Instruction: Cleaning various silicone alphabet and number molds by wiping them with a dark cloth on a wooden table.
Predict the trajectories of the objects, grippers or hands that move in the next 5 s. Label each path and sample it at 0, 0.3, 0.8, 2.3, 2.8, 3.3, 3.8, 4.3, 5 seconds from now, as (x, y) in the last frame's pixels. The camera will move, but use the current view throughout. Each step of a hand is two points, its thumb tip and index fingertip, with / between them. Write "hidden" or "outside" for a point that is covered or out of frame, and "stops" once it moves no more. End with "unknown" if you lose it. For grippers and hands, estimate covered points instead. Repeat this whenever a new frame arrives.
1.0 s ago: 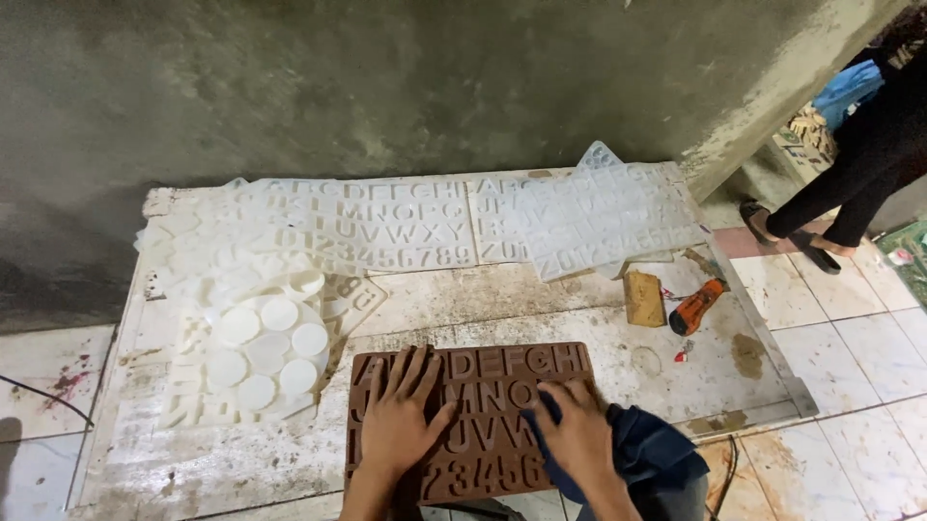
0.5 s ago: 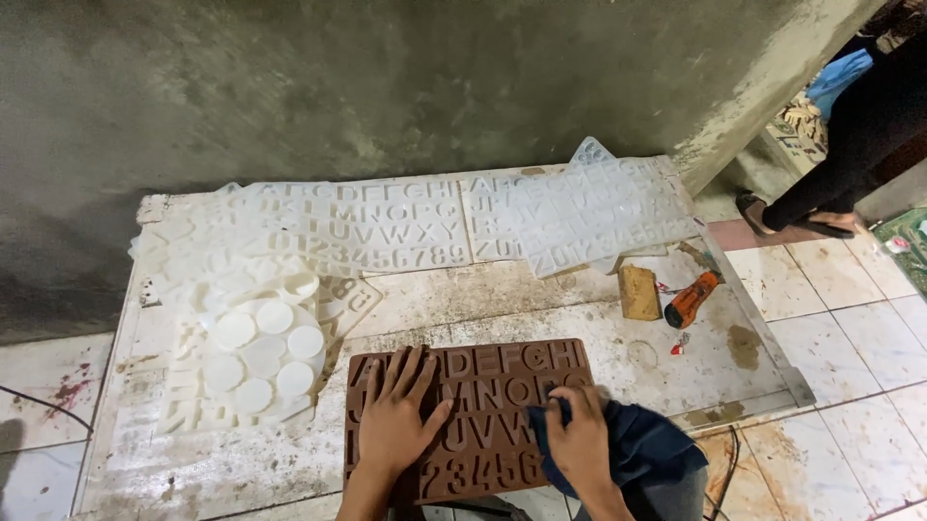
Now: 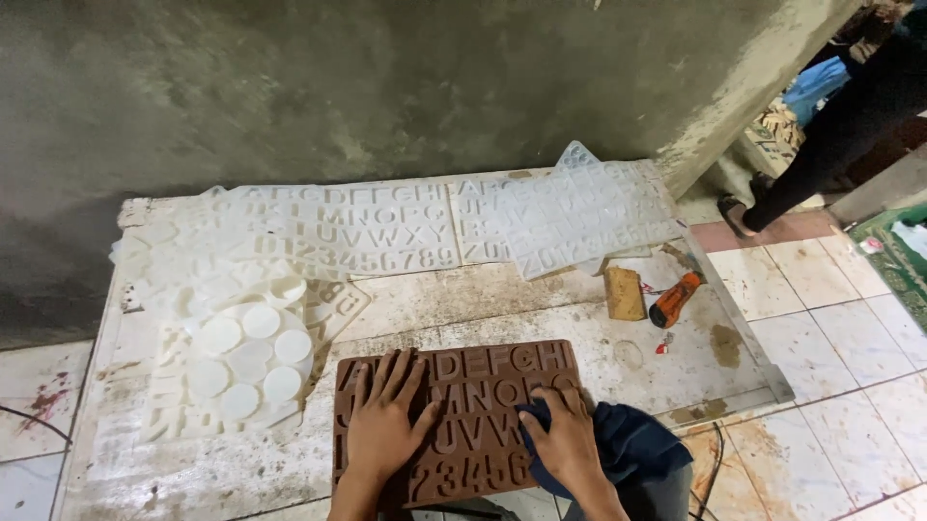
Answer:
right hand: (520, 415)/(531, 393) (526, 412)/(536, 401) (541, 408)/(534, 393) (512, 425)/(500, 402) (523, 419)/(500, 395) (539, 395)/(539, 377) (522, 417)/(513, 388) stops

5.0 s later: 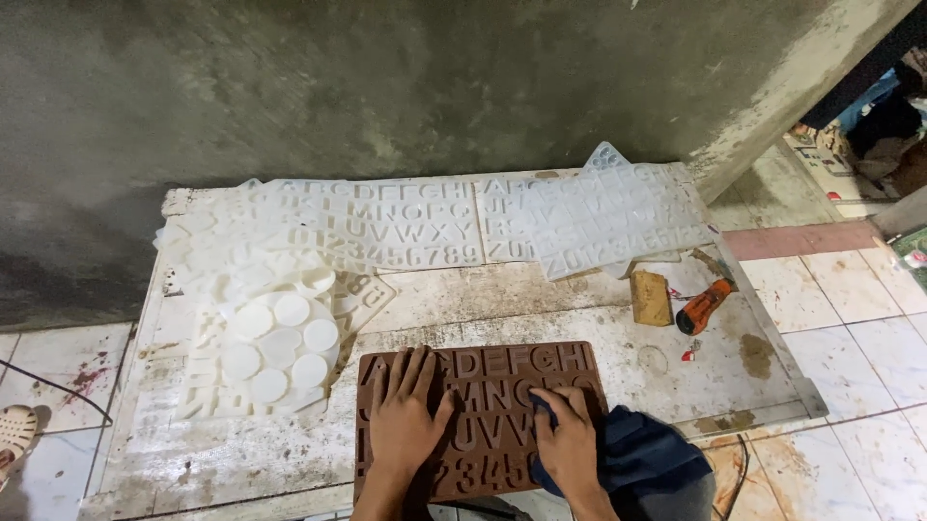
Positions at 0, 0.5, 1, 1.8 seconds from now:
left hand: (451, 393)/(430, 355) (448, 392)/(429, 354) (448, 379)/(412, 343) (448, 373)/(417, 338)
right hand: (541, 411)/(533, 391) (536, 414)/(525, 403) (547, 383)/(534, 369) (551, 352)/(535, 341)

